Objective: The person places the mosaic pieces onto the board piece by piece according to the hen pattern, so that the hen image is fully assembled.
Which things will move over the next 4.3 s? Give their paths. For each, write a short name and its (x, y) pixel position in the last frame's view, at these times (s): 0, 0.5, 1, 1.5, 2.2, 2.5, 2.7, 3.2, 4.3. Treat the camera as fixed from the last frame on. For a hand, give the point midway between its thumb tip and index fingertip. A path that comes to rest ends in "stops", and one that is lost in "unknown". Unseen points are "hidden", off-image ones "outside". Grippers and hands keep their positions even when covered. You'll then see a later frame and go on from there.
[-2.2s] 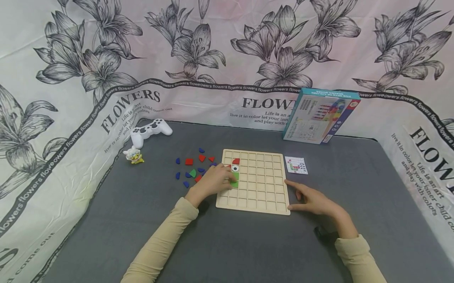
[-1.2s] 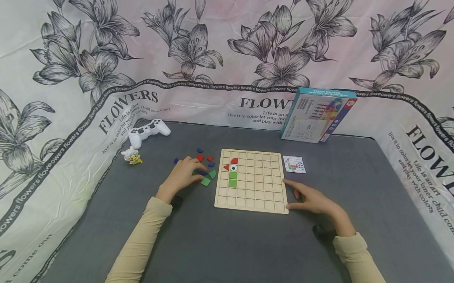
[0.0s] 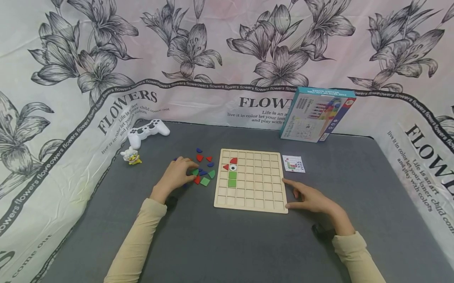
green quarter-circle piece: (195, 172) (206, 174) (218, 181) (228, 186) (229, 185) (231, 189) stops
left hand: (202, 172) (212, 175) (223, 181) (233, 187) (230, 186) (233, 186) (234, 188) (235, 190) (214, 179)

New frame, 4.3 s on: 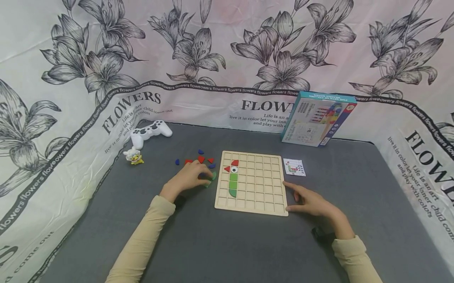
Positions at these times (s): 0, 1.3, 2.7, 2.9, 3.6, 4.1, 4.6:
green square piece: (207, 184) (231, 192) (242, 194) stops
left hand: (216, 181) (235, 189) (240, 188) (232, 181) (221, 176) (221, 176) (227, 178)

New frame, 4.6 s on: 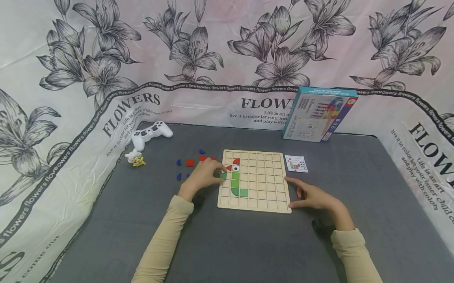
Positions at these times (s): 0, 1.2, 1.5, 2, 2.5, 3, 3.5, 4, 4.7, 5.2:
green quarter-circle piece: (223, 176) (250, 191) stops
left hand: (229, 177) (256, 192) (258, 194) (257, 194) (257, 195) (246, 186) (223, 170) (209, 161) (208, 161) (212, 163)

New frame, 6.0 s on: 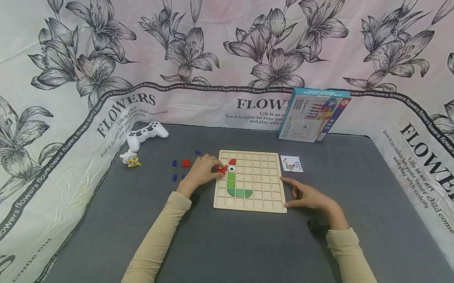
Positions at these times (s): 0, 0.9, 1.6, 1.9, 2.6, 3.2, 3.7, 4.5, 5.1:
red quarter-circle piece: (222, 171) (237, 180) (240, 184) stops
red square piece: (186, 164) (186, 164) (186, 164) (186, 164) (186, 163) (187, 163) (186, 163) (205, 163) (229, 172)
left hand: (228, 172) (244, 181) (246, 184) (245, 183) (214, 169) (193, 161) (191, 164) (210, 164) (235, 172)

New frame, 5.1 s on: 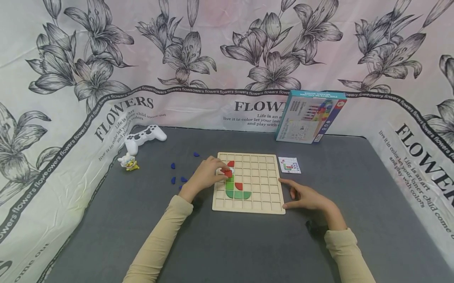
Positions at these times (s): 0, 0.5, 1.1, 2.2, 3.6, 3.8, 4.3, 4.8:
red square piece: (228, 174) (242, 182) (246, 186) stops
red quarter-circle piece: (195, 184) (195, 184) (195, 184) (195, 184) (194, 183) (194, 183) (208, 181) (224, 183)
left hand: (233, 174) (246, 182) (251, 186) (240, 183) (201, 183) (201, 184) (214, 183) (231, 184)

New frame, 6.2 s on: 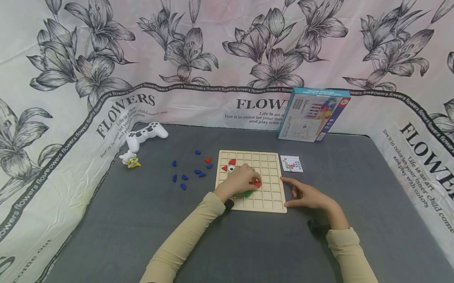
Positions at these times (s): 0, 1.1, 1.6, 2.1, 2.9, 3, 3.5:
small red triangle piece: (208, 160) (208, 160) (208, 160) (209, 160) (208, 161) (209, 162) (215, 169)
left hand: (263, 186) (243, 177) (222, 166) (214, 160) (212, 161) (213, 161) (220, 168)

